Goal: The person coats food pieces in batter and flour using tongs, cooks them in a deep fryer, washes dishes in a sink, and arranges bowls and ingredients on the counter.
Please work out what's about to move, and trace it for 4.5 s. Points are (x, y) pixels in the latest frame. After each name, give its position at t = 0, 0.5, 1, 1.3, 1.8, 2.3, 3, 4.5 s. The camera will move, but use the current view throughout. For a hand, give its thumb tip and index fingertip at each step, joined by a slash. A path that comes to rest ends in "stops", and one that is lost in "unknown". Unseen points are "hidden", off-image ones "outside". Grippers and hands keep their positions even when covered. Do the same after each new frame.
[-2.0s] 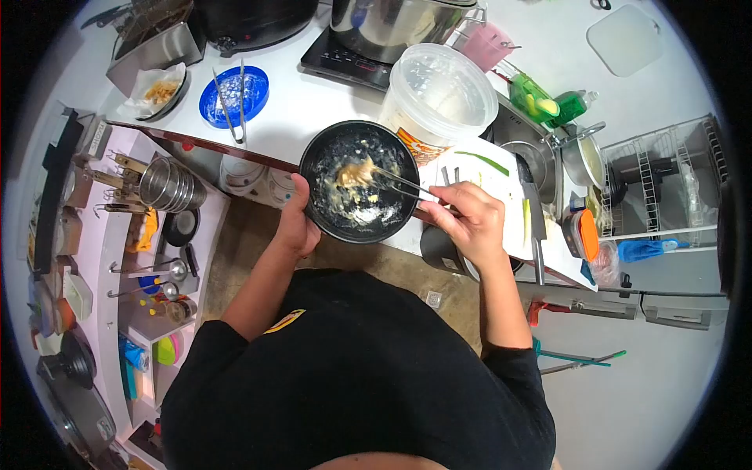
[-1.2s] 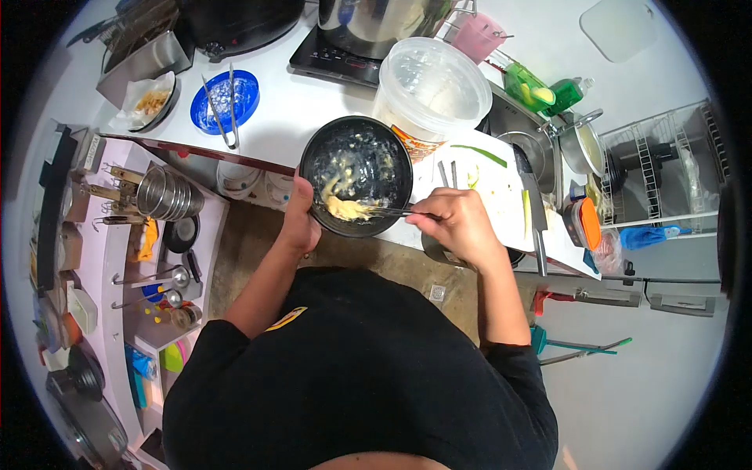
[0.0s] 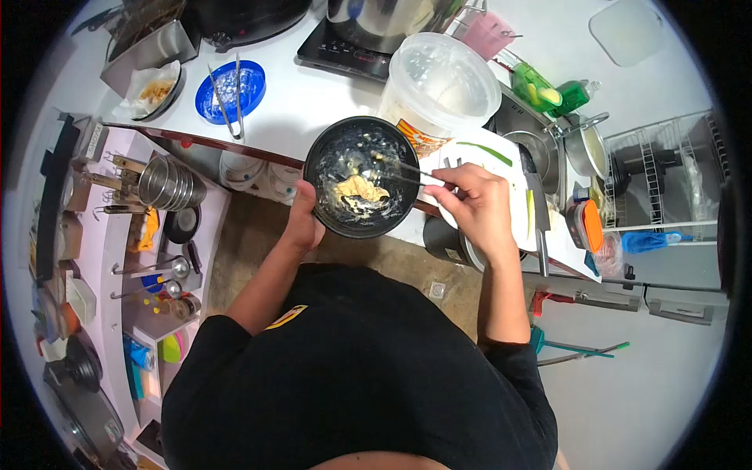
black mixing bowl: (361, 177) (362, 182) (354, 170) (363, 181) (358, 162) (337, 145) (356, 181) (537, 168)
small thin metal tongs: (417, 175) (393, 181) (380, 198) (398, 178) (398, 193) (413, 128) (523, 110) (554, 149)
battered food pieces: (361, 189) (363, 191) (341, 196) (362, 180) (348, 178) (355, 116) (469, 93) hidden
clear plastic flour tub: (439, 92) (439, 92) (439, 92) (439, 92) (439, 92) (439, 92) (439, 92) (422, 91)
left hand: (301, 177)/(340, 165) (309, 182)/(338, 162) (289, 174)/(331, 161) (302, 174)/(346, 167) (286, 157)/(333, 148) (274, 120)/(319, 117) (320, 142)/(352, 156) (409, 51)/(400, 56)
right hand: (433, 191)/(441, 176) (402, 189)/(406, 177) (388, 206)/(395, 200) (405, 186)/(411, 180) (409, 201)/(414, 195) (436, 145)/(439, 139) (538, 133)/(549, 132) (553, 162)/(554, 152)

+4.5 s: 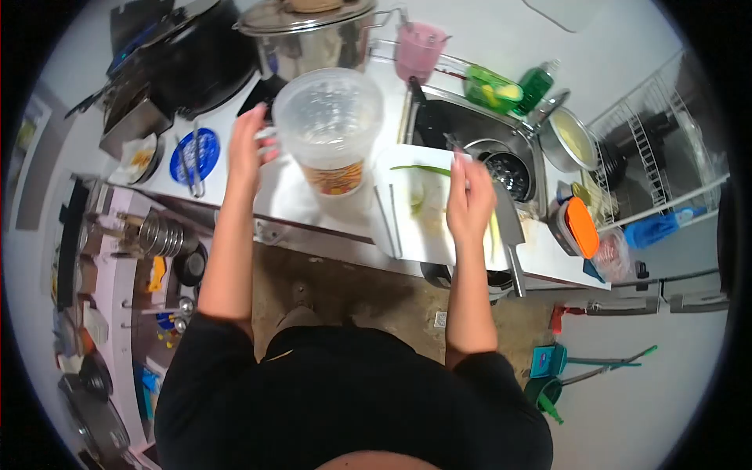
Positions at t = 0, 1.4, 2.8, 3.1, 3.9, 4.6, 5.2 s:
battered food pieces: hidden (201, 310) (201, 326) (181, 311) (147, 312) (179, 314) (179, 304)
clear plastic flour tub: (329, 129) (231, 306) (225, 311) (213, 314) (165, 297) (205, 305) (199, 295)
flour-dusted steel tongs: (190, 161) (190, 161) (190, 161) (190, 161) (191, 148) (192, 298) (191, 301)
left hand: (260, 109)/(270, 111) (187, 302)/(197, 302) (183, 309)/(189, 312) (178, 314)/(179, 313) (151, 323)/(147, 317) (184, 323)/(177, 317) (177, 314)/(171, 308)
right hand: (458, 164)/(462, 153) (229, 314)/(236, 307) (218, 312)/(229, 311) (204, 314)/(214, 309) (199, 164)/(210, 155) (199, 301)/(196, 288) (199, 313)/(202, 308)

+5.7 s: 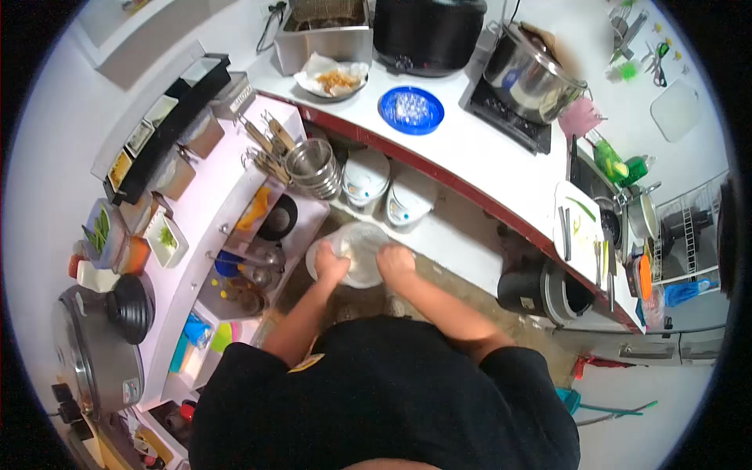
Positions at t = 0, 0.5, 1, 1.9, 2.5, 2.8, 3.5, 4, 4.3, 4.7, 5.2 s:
battered food pieces: (351, 256) (355, 243) (310, 264) (287, 238) (274, 223) (272, 231) (282, 256) (273, 254) (263, 253) (284, 247) (306, 240)
clear plastic flour tub: (354, 255) (362, 241) (296, 257) (267, 221) (263, 224) (262, 232) (267, 260) (259, 258) (253, 255) (283, 243) (313, 231)
flour-dusted steel tongs: (371, 248) (380, 241) (285, 255) (252, 215) (250, 215) (250, 224) (255, 250) (248, 245) (243, 245) (272, 233) (308, 220)
long steel frying tongs: hidden hidden (349, 28) (349, 28) (339, 28) (320, 3) (297, 24) (297, 24) (297, 24) hidden hidden
left hand: (344, 259)/(334, 245) (347, 251)/(337, 235) (289, 281)/(281, 272) (256, 237)/(251, 235) (259, 243)/(249, 242) (258, 251)/(249, 250) (263, 275)/(251, 274) (258, 265)/(246, 269) (252, 273)/(240, 273) (272, 263)/(264, 257) (296, 239)/(286, 234)
right hand: (389, 264)/(390, 255) (398, 250)/(398, 239) outside/(301, 21) (316, 16)/(312, 24) (362, 32)/(365, 29) outside/(340, 0) outside outside outside (268, 72)/(267, 70) (330, 220)/(332, 212)

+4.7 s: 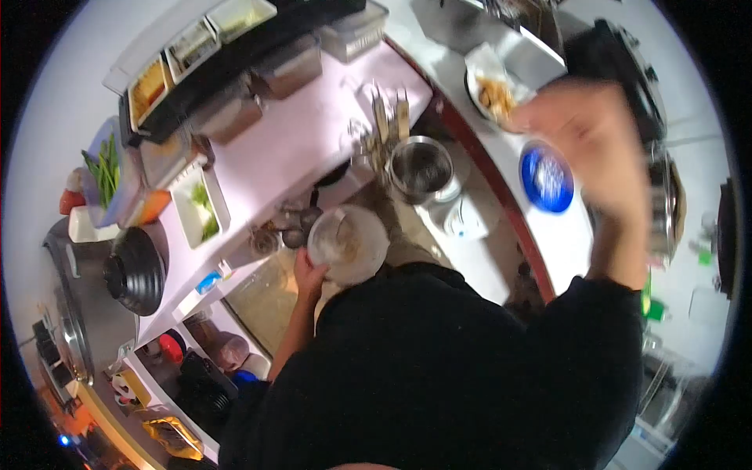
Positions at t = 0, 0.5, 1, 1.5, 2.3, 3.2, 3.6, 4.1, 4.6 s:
battered food pieces: (348, 249) (392, 281) (474, 294) (487, 304) (483, 306) (480, 305) (477, 298) (481, 305) (474, 301)
clear plastic flour tub: (348, 244) (404, 275) (486, 308) (497, 327) (494, 312) (489, 322) (490, 315) (487, 317) (479, 310)
flour-dusted steel tongs: (341, 231) (405, 261) (494, 299) (498, 307) (501, 312) (489, 305) (491, 297) (497, 306) (484, 313)
left hand: (328, 264)/(319, 251) (381, 275)/(371, 265) (468, 305)/(465, 295) (479, 328)/(479, 320) (478, 309)/(479, 302) (475, 323)/(476, 315) (475, 316)/(474, 309) (472, 315)/(471, 307) (459, 312)/(456, 306)
right hand: (525, 131)/(519, 116) (427, 271)/(432, 261) (495, 319)/(497, 312) (498, 327)/(497, 320) (504, 331)/(501, 329) (494, 319)/(491, 314) (489, 316)/(488, 312) (496, 328)/(499, 323) (493, 325)/(490, 322)

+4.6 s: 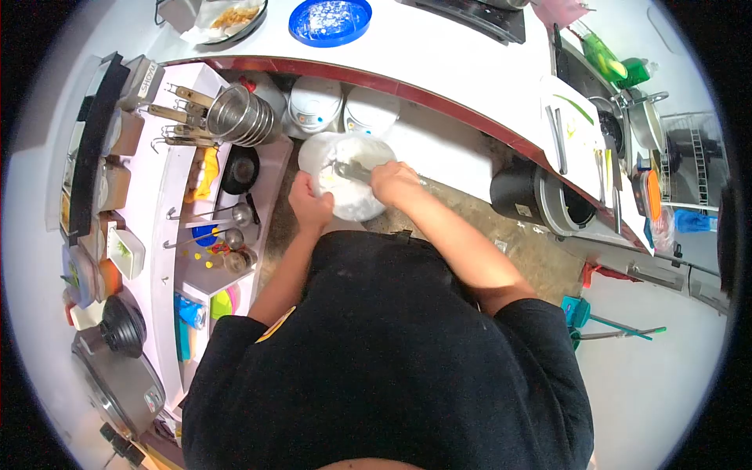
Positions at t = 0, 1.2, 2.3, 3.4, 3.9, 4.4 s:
battered food pieces: (337, 170) (334, 178) (334, 181) (343, 185) stops
clear plastic flour tub: (350, 175) (347, 182) (342, 188) (349, 190) (359, 201) (354, 197)
flour-dusted steel tongs: (363, 175) (347, 177) (346, 180) (358, 175) (347, 187) (348, 189)
right hand: (384, 180)/(386, 181) (354, 179)/(359, 164) (369, 194)/(368, 184) (376, 195)/(379, 182) (366, 192)/(368, 181) (365, 193)/(366, 186)

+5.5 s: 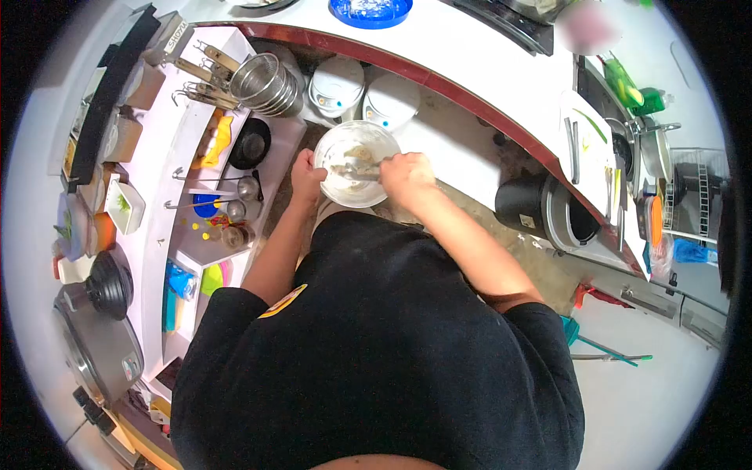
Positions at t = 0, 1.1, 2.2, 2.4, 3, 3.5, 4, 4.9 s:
battered food pieces: (357, 160) (374, 153) (364, 150) (365, 155) (353, 151) (356, 158) (342, 163) (341, 154)
clear plastic flour tub: (357, 163) (381, 154) (372, 154) (377, 158) (366, 155) (370, 165) (358, 156) (357, 146)
flour-dusted steel tongs: (368, 173) (398, 148) (385, 140) (380, 147) (374, 143) (370, 151) (365, 154) (360, 138)
left hand: (328, 171)/(319, 164) (359, 165)/(353, 158) (356, 161)/(346, 155) (360, 163)/(348, 157) (342, 158)/(330, 152) (347, 166)/(333, 160) (331, 157)/(318, 153) (330, 149)/(317, 145)
right hand: (388, 182)/(396, 181) (416, 165)/(431, 163) (400, 160)/(401, 161) (389, 159)/(391, 157) (390, 163)/(392, 165) (380, 168)/(382, 171) (378, 157)/(388, 154) (378, 147)/(384, 148)

